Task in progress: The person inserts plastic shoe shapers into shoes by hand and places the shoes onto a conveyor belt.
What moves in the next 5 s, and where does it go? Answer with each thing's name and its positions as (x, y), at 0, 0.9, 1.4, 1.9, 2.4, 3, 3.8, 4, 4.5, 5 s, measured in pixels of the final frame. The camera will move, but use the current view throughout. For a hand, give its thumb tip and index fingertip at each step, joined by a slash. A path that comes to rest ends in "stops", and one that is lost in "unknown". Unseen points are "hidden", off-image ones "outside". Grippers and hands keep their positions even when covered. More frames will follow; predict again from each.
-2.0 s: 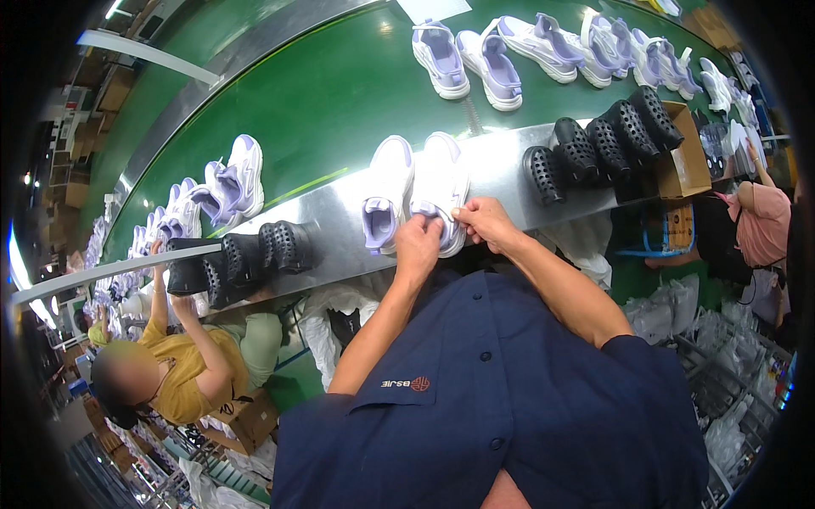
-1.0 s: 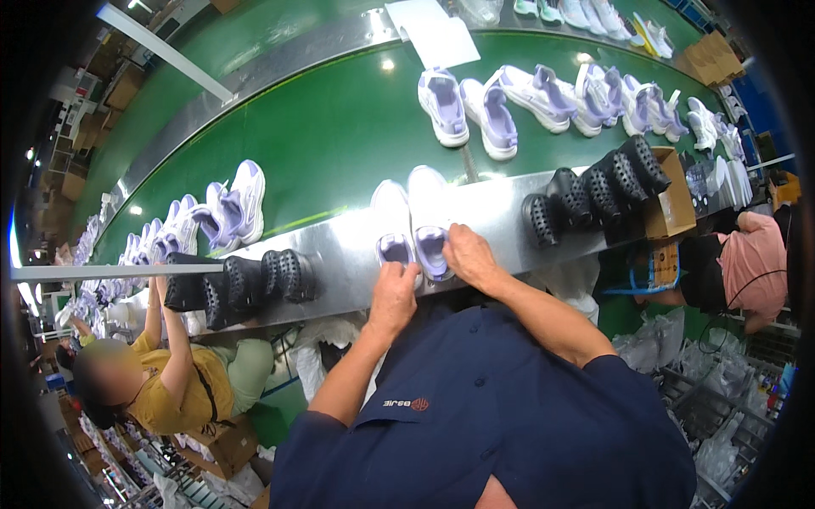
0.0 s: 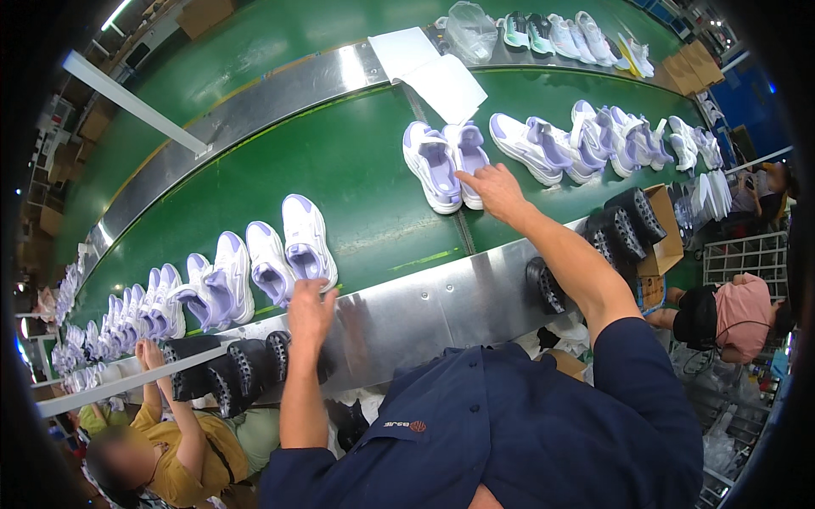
white and lavender sneaker: (433, 167) (419, 312) (422, 309) (422, 309) (422, 309) (443, 292) (445, 310) (445, 310) (445, 310) (427, 302)
white and lavender sneaker: (469, 163) (466, 281) (468, 288) (479, 289) (481, 274) (477, 282) (478, 299) stops
black perforated shoe shaper: hidden (635, 235) (625, 230) (502, 299) (491, 275) (489, 287) (489, 315) stops
black perforated shoe shaper: hidden hidden hidden hidden hidden hidden (234, 394) (384, 330) (430, 362) (458, 347)
left hand: (333, 295)/(324, 283) (468, 292)/(470, 250) (441, 283)/(435, 246) (485, 270)/(481, 267) (484, 287)/(459, 250) (437, 305)/(425, 281) (251, 414)/(229, 417) (378, 382)/(359, 370) (402, 319)/(402, 314) (415, 307)/(398, 296)
right hand: (484, 193)/(461, 174) (467, 348)/(459, 338) (621, 246)/(638, 247) (504, 307)/(524, 309) (495, 285)/(506, 271) (487, 289)/(497, 274) (450, 352)/(457, 334) (388, 359)/(390, 331) (446, 386)/(464, 350) (471, 361)/(495, 350)

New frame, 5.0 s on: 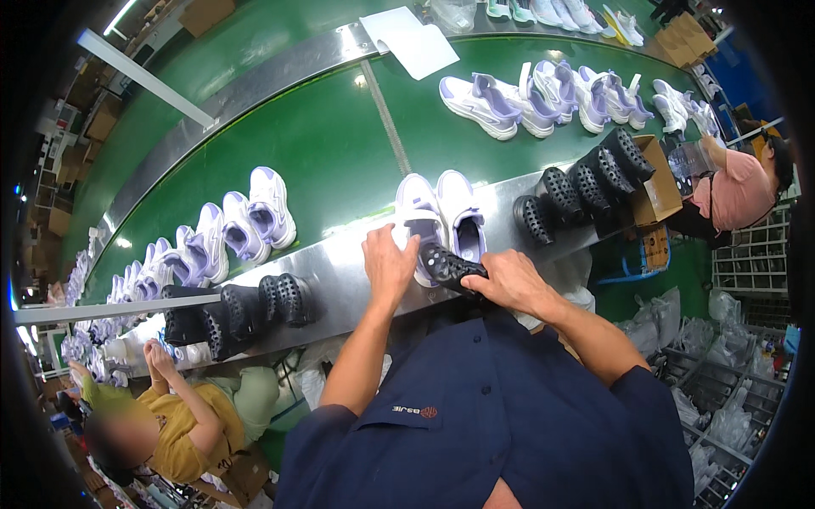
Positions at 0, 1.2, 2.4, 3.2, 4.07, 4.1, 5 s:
white and lavender sneaker: (420, 227) (408, 228) (283, 199) (272, 214) stops
white and lavender sneaker: (461, 219) (461, 219) (321, 185) (303, 197) stops
white and lavender sneaker: (480, 106) (480, 106) (480, 106) (459, 118) (414, 233) stops
white and lavender sneaker: (525, 106) (525, 106) (525, 106) (489, 108) (454, 214) (455, 213) (475, 211)
black perforated shoe shaper: (452, 271) (419, 236) hidden hidden hidden hidden hidden
black perforated shoe shaper: hidden hidden hidden hidden (618, 167) (619, 169) (490, 218)
left hand: (411, 240)/(395, 230) (415, 256)/(390, 231) (324, 231)/(317, 212) (391, 256)/(386, 244) (441, 214)/(433, 208) (444, 213)/(437, 205) (489, 203)/(481, 207)
right hand: (466, 283)/(490, 277) (428, 237)/(443, 229) (509, 145)/(519, 134) (486, 128)/(489, 124) (580, 194)/(596, 188) (599, 190)/(618, 184) (485, 234)/(498, 231)

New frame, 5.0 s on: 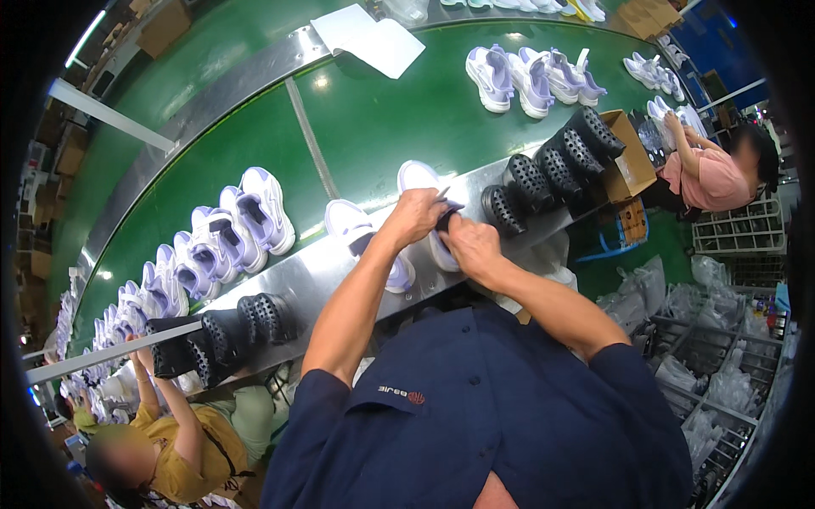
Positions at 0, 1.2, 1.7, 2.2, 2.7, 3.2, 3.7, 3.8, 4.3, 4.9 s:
white and lavender sneaker: (369, 244) (383, 235) (375, 239) (375, 239) (375, 239) (376, 230) (368, 246) (368, 249) (365, 238) (376, 232)
black perforated shoe shaper: hidden (203, 366) (203, 364) (193, 376) (372, 315) (415, 281) (409, 267) (401, 266) (383, 248) (385, 243)
left hand: (445, 203)/(437, 207) (391, 261)/(375, 248) (234, 348)/(211, 360) (214, 390)/(201, 399) (345, 286)/(332, 274) (384, 243)/(370, 239) (370, 232)/(367, 228) (369, 236)/(368, 231) (377, 228)/(376, 223) (382, 255)/(357, 239)
right hand: (445, 235)/(459, 230) (444, 241)/(461, 227) (417, 282)/(424, 277) (413, 284)/(420, 280) (381, 303)/(379, 306) (434, 290)/(460, 273) (433, 268)/(454, 256) (424, 265)/(438, 253) (394, 256)/(389, 241) (396, 241)/(410, 226)

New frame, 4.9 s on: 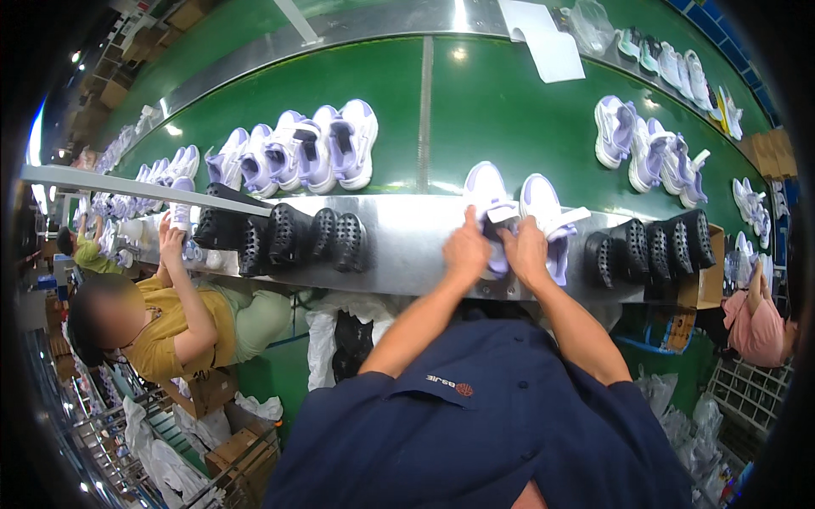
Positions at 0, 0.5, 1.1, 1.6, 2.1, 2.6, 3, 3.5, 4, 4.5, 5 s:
white and lavender sneaker: (489, 214) (482, 220) (487, 216) (495, 216) (490, 224) (483, 235) (486, 243) (488, 257) (487, 257) (495, 254) (500, 259)
left hand: (482, 237)/(466, 210) (457, 231)/(451, 223) (477, 228)/(487, 205) (490, 246)/(491, 240) (463, 255)/(452, 245) (437, 233)/(452, 196) (442, 232)/(471, 202) (437, 244)/(467, 213) (444, 245)/(470, 212) (455, 228)/(485, 206) (466, 236)/(498, 214)
right hand: (504, 232)/(521, 225) (491, 224)/(481, 207) (501, 238)/(496, 223) (521, 218)/(516, 212) (509, 236)/(505, 229) (502, 252)/(501, 247) (495, 245)/(496, 247) (478, 247)/(484, 245) (482, 261)/(486, 252) (500, 273)/(501, 266) (498, 260)/(499, 254)

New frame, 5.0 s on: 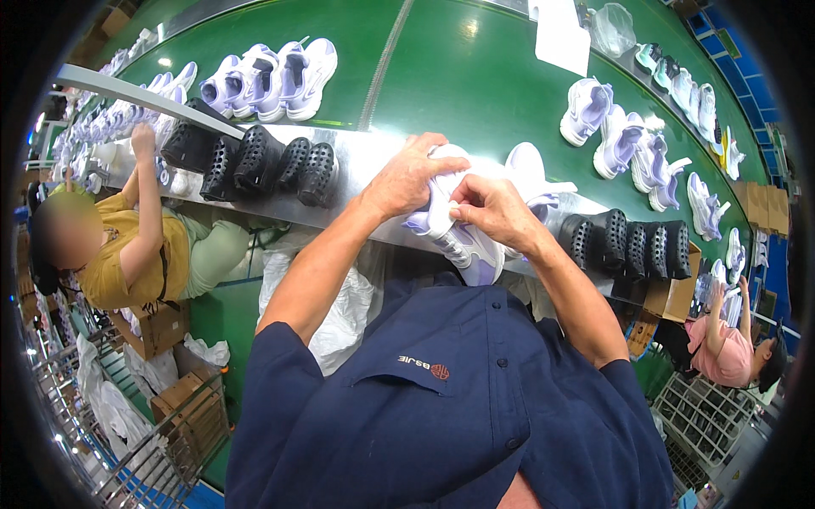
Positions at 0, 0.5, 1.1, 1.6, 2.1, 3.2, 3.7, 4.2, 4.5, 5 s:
white and lavender sneaker: (458, 214) (440, 199) (449, 181) (444, 179) (429, 176) (435, 178) stops
white and lavender sneaker: (528, 193) (528, 193) (528, 193) (528, 193) (528, 193) (521, 205) (512, 197) (518, 216) (511, 212) (509, 213)
left hand: (426, 184)/(465, 165) (400, 182)/(413, 160) (425, 193)/(423, 179) (425, 190)/(428, 176) (420, 193)/(424, 193) (510, 208)/(496, 209) (499, 216)/(481, 213) (492, 213)/(483, 221) (481, 215)/(476, 223) (478, 214)/(473, 219)
right hand: (456, 214)/(458, 208) (454, 179)/(457, 171) (450, 190)/(459, 187) (441, 208)/(458, 205) (440, 204)/(446, 194) (486, 232)/(491, 238) (488, 230)/(491, 232) (504, 175)/(511, 192) (507, 206)/(512, 215) (493, 217)/(493, 227)

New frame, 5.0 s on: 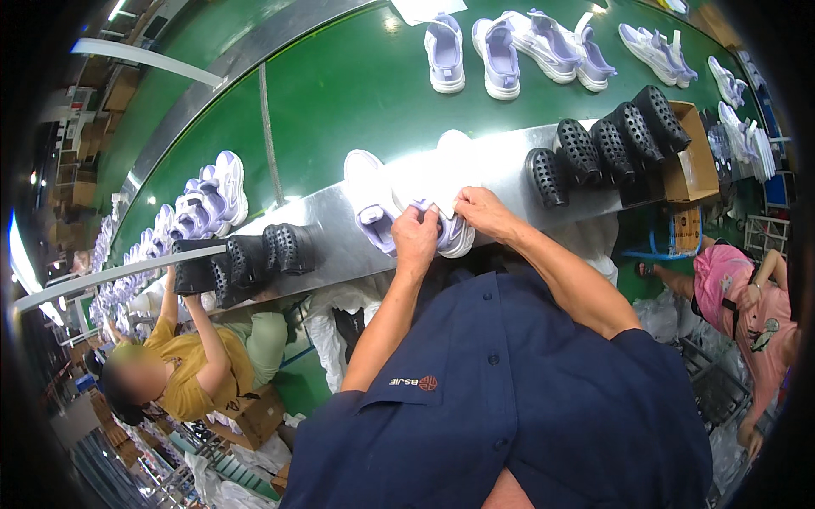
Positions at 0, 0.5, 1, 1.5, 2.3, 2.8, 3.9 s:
white and lavender sneaker: (452, 193) (452, 205) (470, 203) (466, 202) (457, 200) (458, 201) (424, 191)
left hand: (433, 208)/(434, 214) (447, 222)/(440, 225) (448, 226)/(448, 216) (443, 228)/(442, 223) (432, 214)/(432, 223) (433, 212)/(434, 222) (412, 260)/(410, 232)
right hand: (448, 202)/(457, 209) (467, 212)/(475, 224) (489, 190)/(492, 201) (486, 184)/(488, 195) (463, 192)/(469, 206) (455, 211)/(462, 220) (446, 212)/(453, 205)

